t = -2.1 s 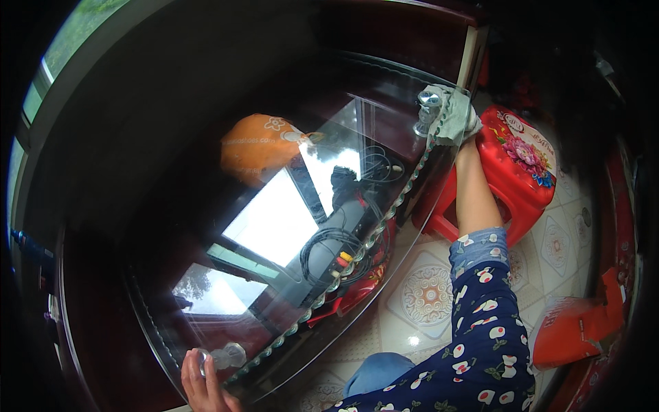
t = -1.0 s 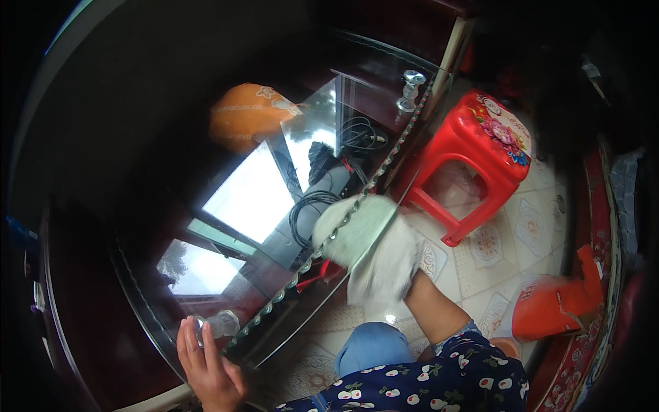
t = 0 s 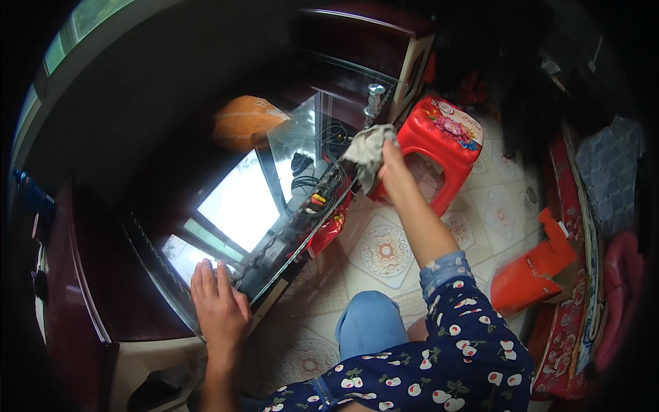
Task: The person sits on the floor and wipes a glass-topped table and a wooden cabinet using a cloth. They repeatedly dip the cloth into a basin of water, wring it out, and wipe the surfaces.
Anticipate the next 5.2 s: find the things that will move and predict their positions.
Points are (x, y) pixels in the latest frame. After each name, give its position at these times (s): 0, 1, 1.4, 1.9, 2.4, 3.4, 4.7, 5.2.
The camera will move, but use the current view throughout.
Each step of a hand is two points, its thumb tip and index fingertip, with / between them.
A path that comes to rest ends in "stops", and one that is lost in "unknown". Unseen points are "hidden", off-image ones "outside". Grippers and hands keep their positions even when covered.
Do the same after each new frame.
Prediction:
light grey cleaning cloth: (369, 152) (238, 295) (335, 177) (260, 388) outside (178, 387) (237, 394) (165, 317)
left hand: (230, 296)/(218, 267) (205, 303)/(203, 294) (251, 375)/(252, 367) (243, 383)/(256, 364) outside (184, 381)/(161, 374) (228, 406)/(217, 385) (85, 384)/(74, 359)
right hand: (379, 137)/(370, 132) (257, 326)/(244, 306) (349, 173)/(346, 154) (280, 404)/(261, 389) (284, 374)/(278, 369) (258, 314)/(249, 315) (241, 399)/(219, 376) (143, 310)/(142, 300)

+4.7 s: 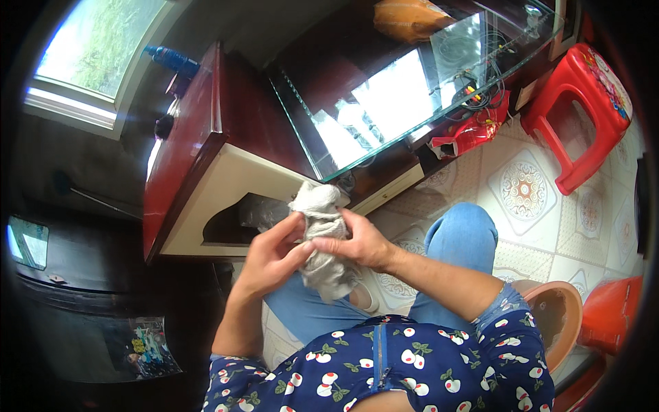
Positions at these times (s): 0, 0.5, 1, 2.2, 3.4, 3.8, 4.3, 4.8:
light grey cleaning cloth: (323, 235) (291, 143) (286, 120) (251, 86) (188, 134) (159, 205) (180, 295) (183, 216)
left hand: (306, 241)/(309, 218) (171, 191)/(173, 170) (172, 193)/(174, 165) (179, 192)/(174, 167) (196, 276)/(211, 274) (192, 282)/(206, 277) (187, 289)/(177, 282) (193, 200)/(173, 186)
right hand: (323, 239)/(317, 215) (271, 124)/(274, 130) (253, 92)/(264, 103) (242, 88)/(231, 103) (181, 161)/(194, 123) (157, 250)/(161, 223) (172, 302)/(179, 286) (196, 134)/(196, 118)

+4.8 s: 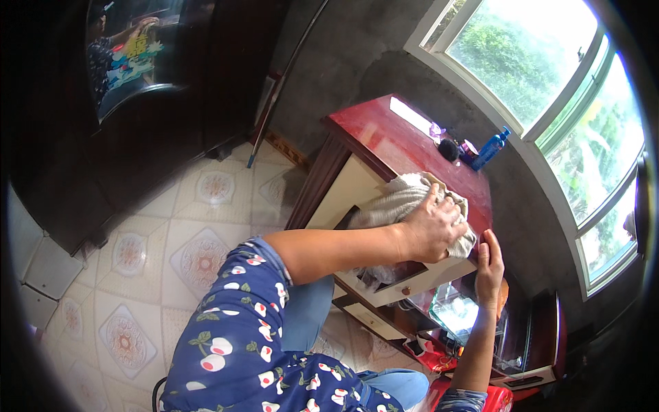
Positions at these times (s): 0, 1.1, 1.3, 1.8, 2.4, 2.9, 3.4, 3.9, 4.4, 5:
light grey cleaning cloth: (412, 206) (314, 195) (293, 197) (327, 204) (334, 170) (300, 250) (316, 259) (336, 267) (331, 260) (320, 258)
left hand: (445, 239)/(457, 218) (320, 212)/(310, 183) (293, 211)/(286, 188) (328, 213)/(323, 197) (331, 184)/(316, 162) (313, 262)/(304, 261) (321, 267)/(323, 252) (338, 271)/(340, 256) (331, 269)/(333, 253) (326, 234)/(338, 224)
right hand: (486, 244)/(487, 232) (486, 250)/(487, 237) (480, 244)/(480, 231) (483, 247)/(483, 235) (484, 250)/(485, 233) (485, 248)/(483, 232) (496, 267)/(500, 250) (389, 317)/(389, 307) (358, 275)/(363, 264) (354, 269)/(363, 255)

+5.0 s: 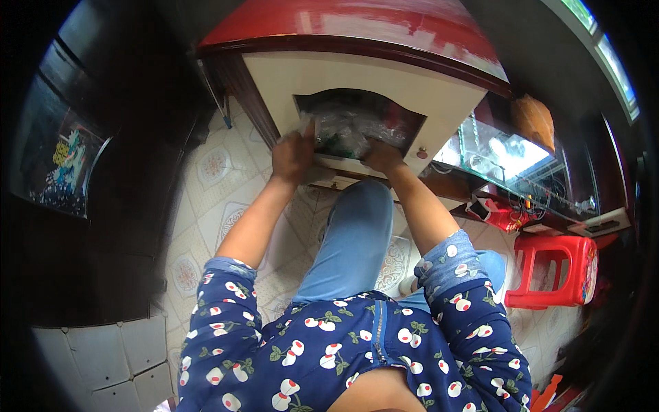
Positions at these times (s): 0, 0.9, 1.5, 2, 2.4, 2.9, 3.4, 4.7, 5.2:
light grey cleaning cloth: (314, 167) (331, 178) (364, 195) (412, 231) (429, 231) (438, 230) (434, 229) (453, 202) (533, 240)
left hand: (305, 141)/(311, 123) (387, 163)/(390, 149) (360, 174)/(358, 165) (422, 216)/(426, 209) (412, 218)/(423, 215) (410, 189)/(410, 178) (425, 181)/(423, 179) (406, 216)/(411, 214) (414, 218)/(420, 217)
right hand: (363, 156)/(367, 137) (433, 208)/(427, 202) (433, 228)/(431, 223) (418, 227)/(394, 225) (441, 222)/(436, 220) (446, 221)/(444, 218) (440, 221)/(438, 218) (459, 203)/(465, 195) (555, 259)/(552, 231)

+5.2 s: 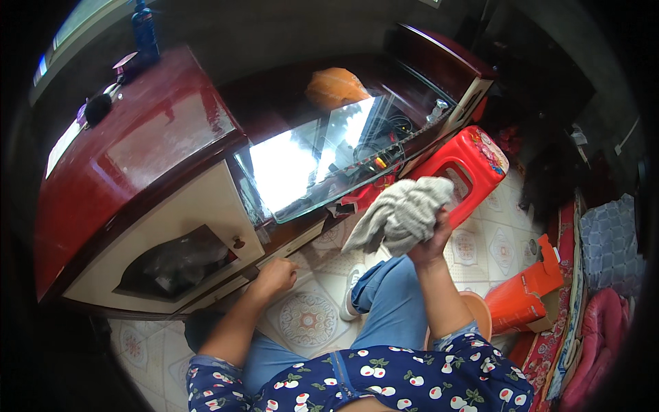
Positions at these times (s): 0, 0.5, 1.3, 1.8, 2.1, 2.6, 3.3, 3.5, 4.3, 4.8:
light grey cleaning cloth: (404, 213) (384, 140) (261, 194) (437, 122) (332, 97) (395, 199) (411, 115) (368, 117) (340, 99) (393, 105)
left hand: (292, 275)/(297, 269) (290, 275)/(296, 268) (293, 273)/(298, 268) (296, 279)/(301, 273) (301, 281)/(306, 276) (296, 278)/(298, 273) (291, 288)/(292, 283) (291, 288)/(292, 285) (288, 294)/(291, 287) (292, 290)/(297, 284)
right hand: (441, 209)/(418, 185) (412, 131)/(388, 121) (285, 208)/(267, 175) (415, 117)/(430, 105) (341, 113)/(345, 92) (417, 205)/(396, 184) (426, 116)/(417, 105) (388, 120)/(372, 112) (364, 101)/(349, 92) (408, 106)/(396, 95)

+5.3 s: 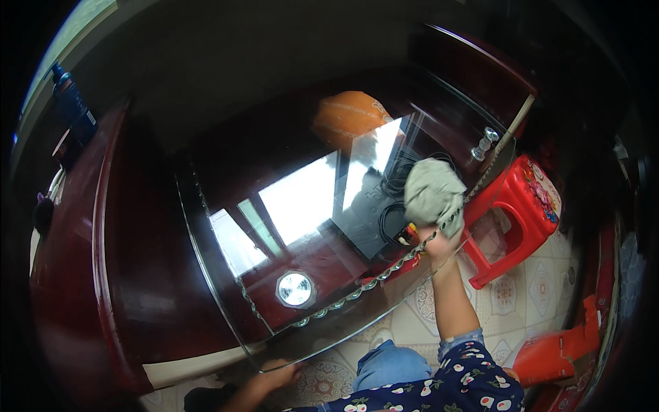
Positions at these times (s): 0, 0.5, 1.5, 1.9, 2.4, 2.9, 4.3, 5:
light grey cleaning cloth: (435, 195) (397, 129) (381, 106) (369, 127) (327, 142) (379, 102) (347, 199) (278, 265)
orange cloth bag: (351, 121) (351, 121) (351, 121) (335, 123) (280, 144) (303, 139) stops
right hand: (453, 200)/(439, 182) (415, 127)/(403, 114) (376, 109)/(376, 102) (387, 118)/(368, 114) (353, 127)/(336, 130) (379, 103)/(371, 96) (359, 178)/(342, 181) (283, 228)/(263, 238)

